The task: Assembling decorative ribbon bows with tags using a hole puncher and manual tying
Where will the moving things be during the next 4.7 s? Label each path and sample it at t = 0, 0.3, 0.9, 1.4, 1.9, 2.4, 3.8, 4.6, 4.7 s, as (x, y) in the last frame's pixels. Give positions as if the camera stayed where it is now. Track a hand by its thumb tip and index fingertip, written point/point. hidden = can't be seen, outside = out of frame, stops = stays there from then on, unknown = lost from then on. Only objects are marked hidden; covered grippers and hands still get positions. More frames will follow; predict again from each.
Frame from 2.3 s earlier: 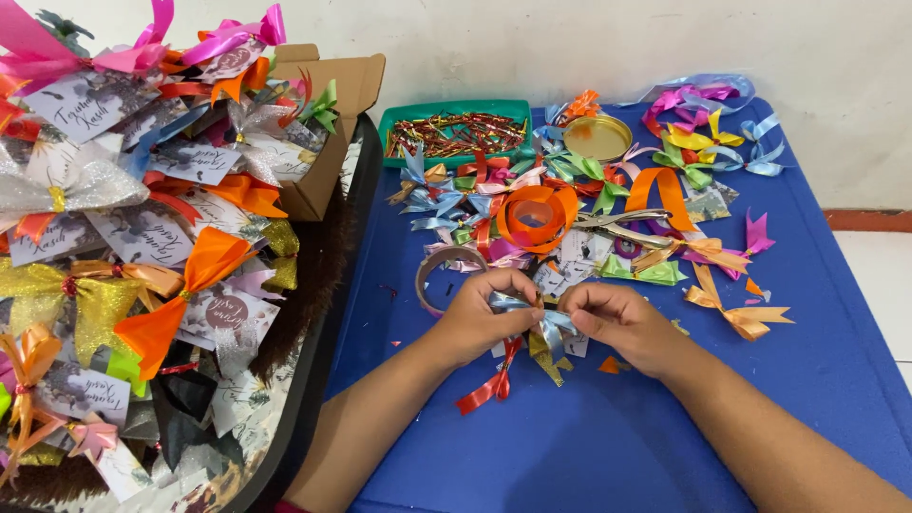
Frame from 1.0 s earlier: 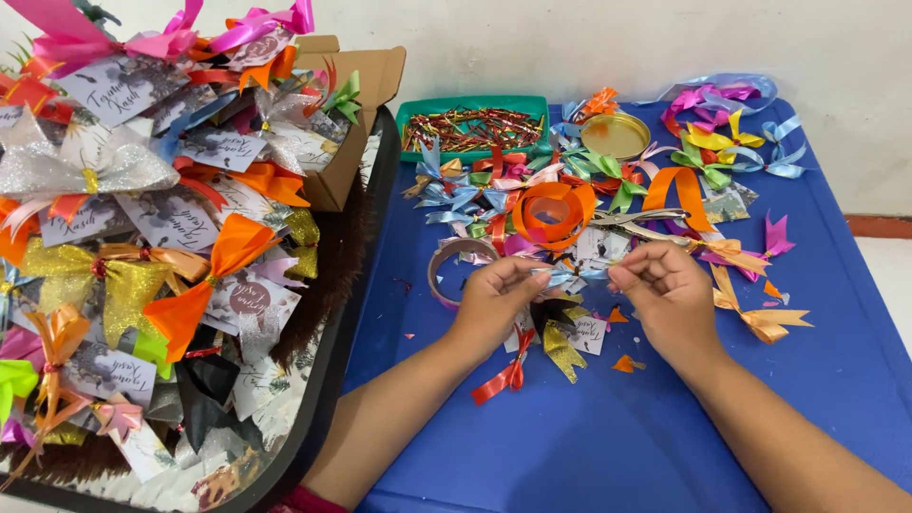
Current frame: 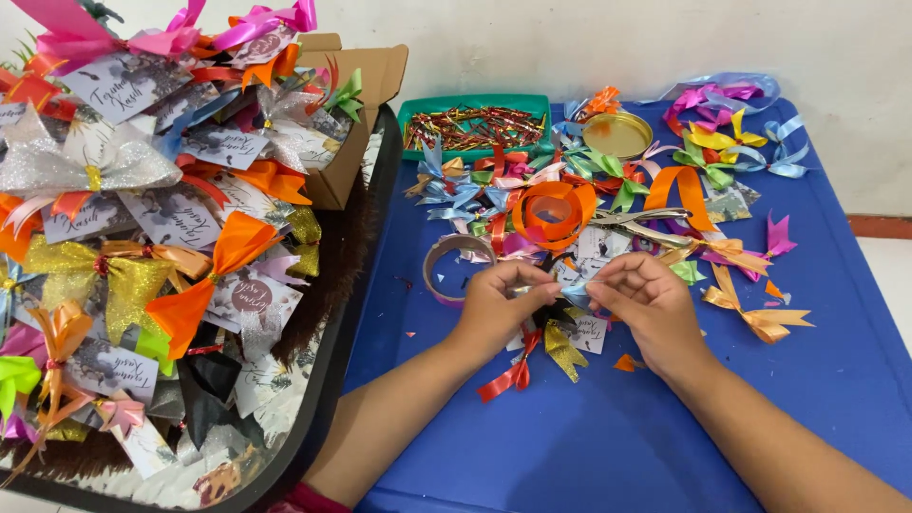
light blue ribbon bow: (566, 291) (563, 296) (565, 299) (569, 315) (567, 318) (602, 369) (615, 359) (572, 299) (573, 294)
peach ribbon bow: (704, 245) (690, 249) (669, 254) (689, 209) stops
left hand: (558, 292)/(551, 277) (558, 297)/(556, 290) (562, 301)/(559, 296) (570, 312)/(569, 306) (572, 320)/(573, 311) (590, 365)/(596, 365) (590, 366)/(604, 357) (570, 298)/(569, 282) (565, 291)/(564, 274)
right hand: (594, 286)/(606, 271) (701, 232)/(709, 219) (673, 246)/(670, 234) (725, 223)/(742, 182) (651, 251)/(647, 232) (591, 300)/(594, 285) (604, 287)/(601, 281) (591, 290)/(586, 275) (589, 295)/(582, 282)

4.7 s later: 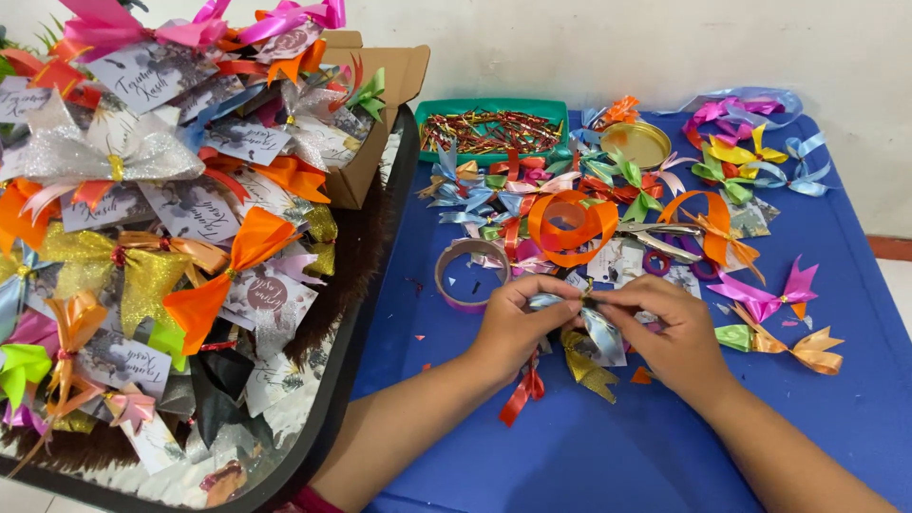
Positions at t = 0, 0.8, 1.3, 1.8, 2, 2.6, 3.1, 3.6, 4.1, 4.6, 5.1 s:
light blue ribbon bow: (589, 311) (582, 367) stops
white printed tag with small packet: (610, 298) (604, 289) (590, 304) (585, 294) (577, 300) (567, 293) (565, 282) (569, 281) stops
metal hole puncher: (657, 235) (657, 235) (657, 235) (657, 235) (654, 239) (644, 261) (660, 255) (679, 283) (710, 282) (639, 287) (641, 291)
left hand: (581, 307)/(580, 290) (585, 310)/(582, 285) (576, 294)/(577, 303) (579, 307)/(571, 318) (573, 312)/(564, 320) (562, 296)/(558, 273) (566, 297)/(560, 257) (566, 299)/(560, 261) (566, 300)/(561, 264) (568, 302)/(562, 275) (568, 300)/(569, 282)
right hand: (606, 312)/(599, 299) (627, 289)/(618, 289) (597, 311)/(620, 344) (611, 298)/(617, 311) (661, 273)/(672, 254) (635, 289)/(663, 279) (660, 283)/(695, 238) (693, 284)/(718, 254) (687, 281)/(717, 259) (634, 290)/(652, 264) (649, 329)/(654, 267)

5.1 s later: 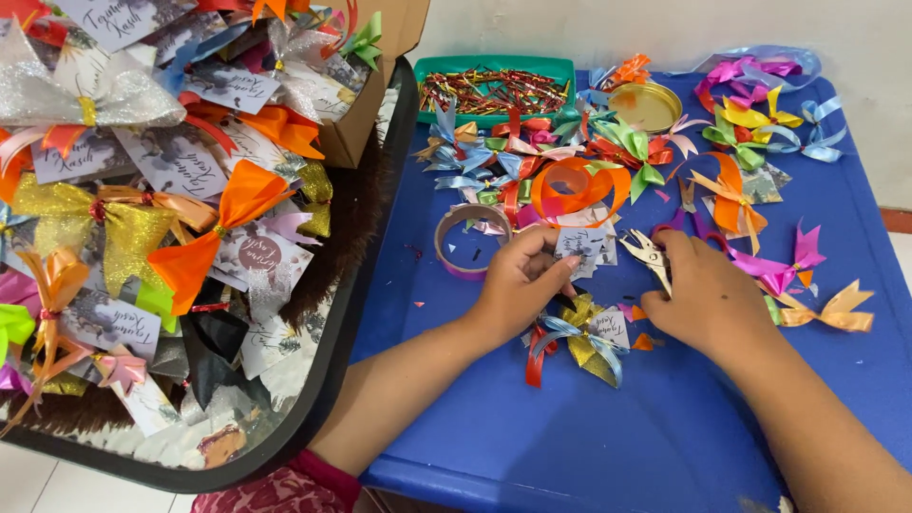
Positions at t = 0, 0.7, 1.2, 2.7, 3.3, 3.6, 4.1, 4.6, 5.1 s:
white printed tag with small packet: (579, 251) (570, 239) (565, 234) (578, 243) (582, 248) (581, 250) (567, 260) (585, 252) (568, 243)
metal hole puncher: (650, 258) (657, 255) (635, 258) (624, 271) (624, 270) (624, 270) (615, 278) (620, 270) (623, 263)
left hand: (574, 266)/(576, 249) (561, 250)/(568, 252) (558, 246)/(562, 248) (569, 254)/(572, 261) (571, 257)/(571, 267) (570, 258)/(569, 268) (597, 291)/(591, 265) (572, 260)/(580, 267) (553, 237)/(568, 236)
right hand: (654, 299)/(662, 236) (657, 276)/(624, 222) (634, 280)/(632, 265) (630, 290)/(630, 283) (627, 288)/(633, 285) (631, 289)/(632, 281) (633, 293)/(630, 280) (639, 287)/(637, 275) (641, 281)/(638, 263)

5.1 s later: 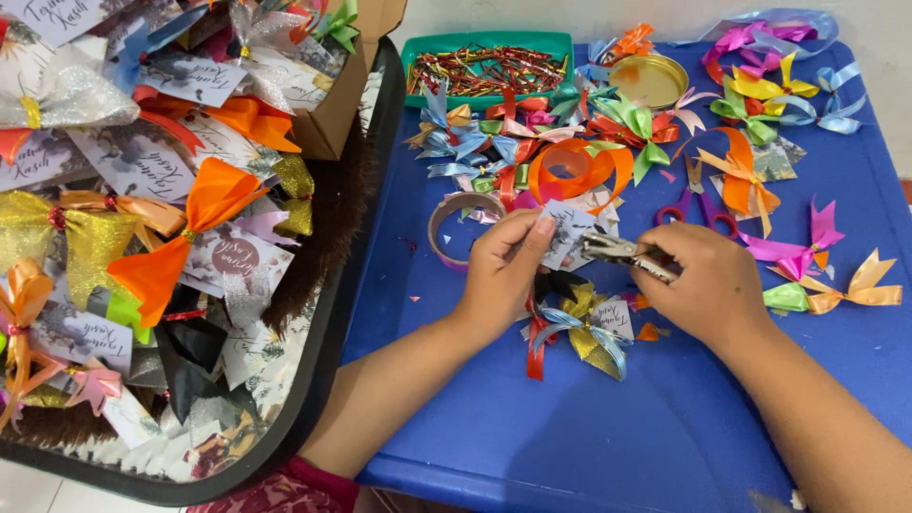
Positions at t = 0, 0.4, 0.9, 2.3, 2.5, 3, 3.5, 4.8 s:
light blue ribbon bow: (586, 325) (586, 325) (586, 325) (586, 325) (586, 325) (582, 331) (610, 267) (633, 248)
white printed tag with small packet: (566, 234) (556, 228) (586, 257) (585, 250) (561, 232) (541, 225) (562, 215) (589, 247)
metal hole puncher: (626, 252) (633, 235) (647, 268) (638, 248) stops
gold glitter bow with tag: (593, 329) (593, 329) (593, 329) (593, 329) (593, 329) (593, 329) (586, 296) hidden
left hand: (548, 228)/(565, 226) (558, 240)/(557, 216) (584, 273)/(582, 243) (576, 260)/(571, 252) (560, 245)/(551, 220) (557, 229)/(539, 215) (561, 239)/(557, 228) (590, 271)/(591, 253)
right hand: (645, 270)/(642, 251) (638, 254)/(659, 232) (621, 272)/(611, 254) (631, 252)/(625, 248) (649, 241)/(643, 233) (593, 334)/(601, 327) (628, 275)/(619, 272) (643, 258)/(649, 252)

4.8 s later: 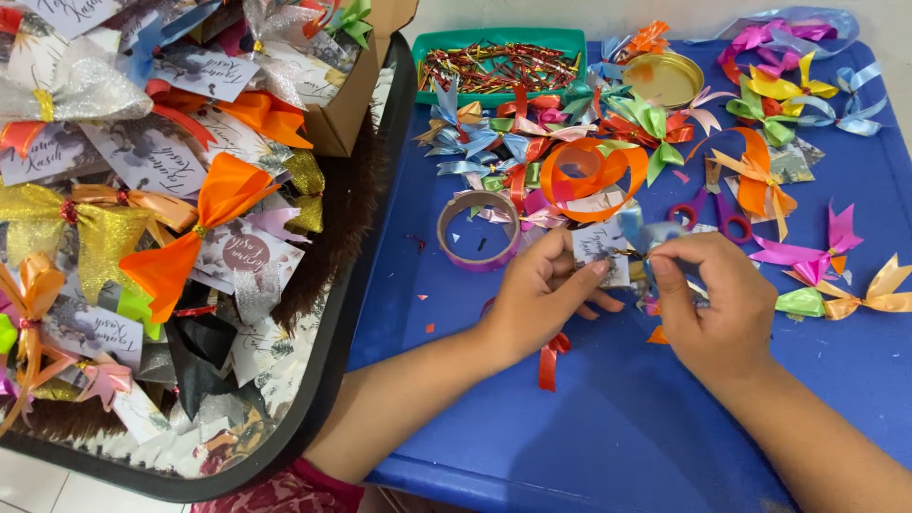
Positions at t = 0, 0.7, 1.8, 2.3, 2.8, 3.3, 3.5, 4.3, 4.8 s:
light blue ribbon bow: (646, 249) (606, 280) (624, 262) (614, 281) (614, 283) (621, 278) (617, 276) (595, 261) (593, 254)
white printed tag with small packet: (600, 248) (592, 257) (594, 262) (587, 268) (581, 271) (589, 272) (586, 273) (580, 267) (574, 259)
left hand: (601, 272)/(602, 254) (604, 304)/(610, 295) (607, 293)/(612, 289) (598, 281)/(602, 267) (595, 278)/(604, 264) (601, 286)/(601, 264) (605, 292)/(609, 274) (595, 279)/(586, 282) (595, 273)/(588, 279)
right hand: (655, 259)/(662, 253) (623, 283)/(632, 280) (625, 282)/(630, 269) (622, 293)/(627, 277) (638, 274)/(615, 274) (636, 274)/(626, 269) (630, 278)/(624, 273) (619, 292)/(618, 267) (611, 281)/(608, 271)

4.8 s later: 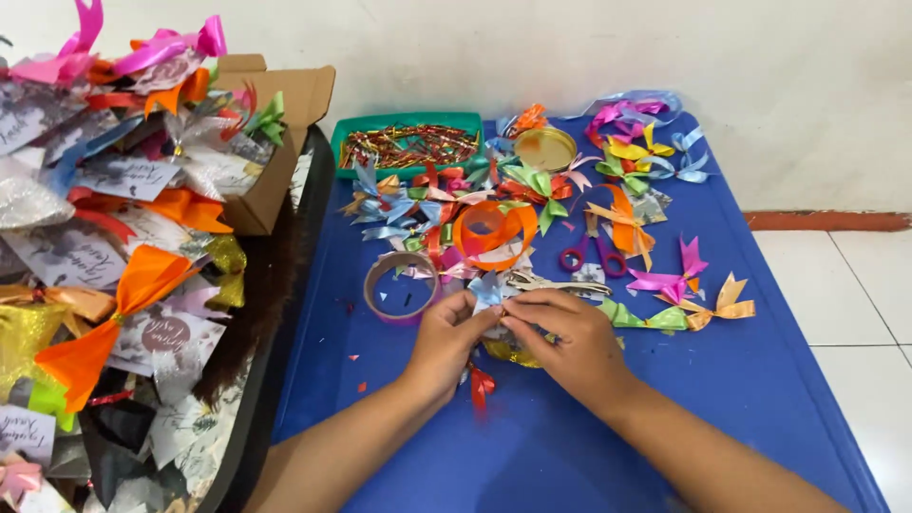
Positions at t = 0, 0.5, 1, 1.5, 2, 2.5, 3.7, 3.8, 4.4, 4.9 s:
light blue ribbon bow: (492, 295) (496, 297) (497, 294) (501, 291) (501, 292) (505, 293) (494, 298) (490, 300) (504, 298) (511, 309)
right hand: (508, 317)/(503, 308) (513, 318)/(510, 303) (518, 317)/(515, 295) (518, 322)/(518, 302) (518, 321)/(516, 304) (519, 317)/(513, 309) (509, 315)/(505, 304) (508, 315)/(500, 303) (510, 318)/(510, 306) (523, 306)/(516, 303)

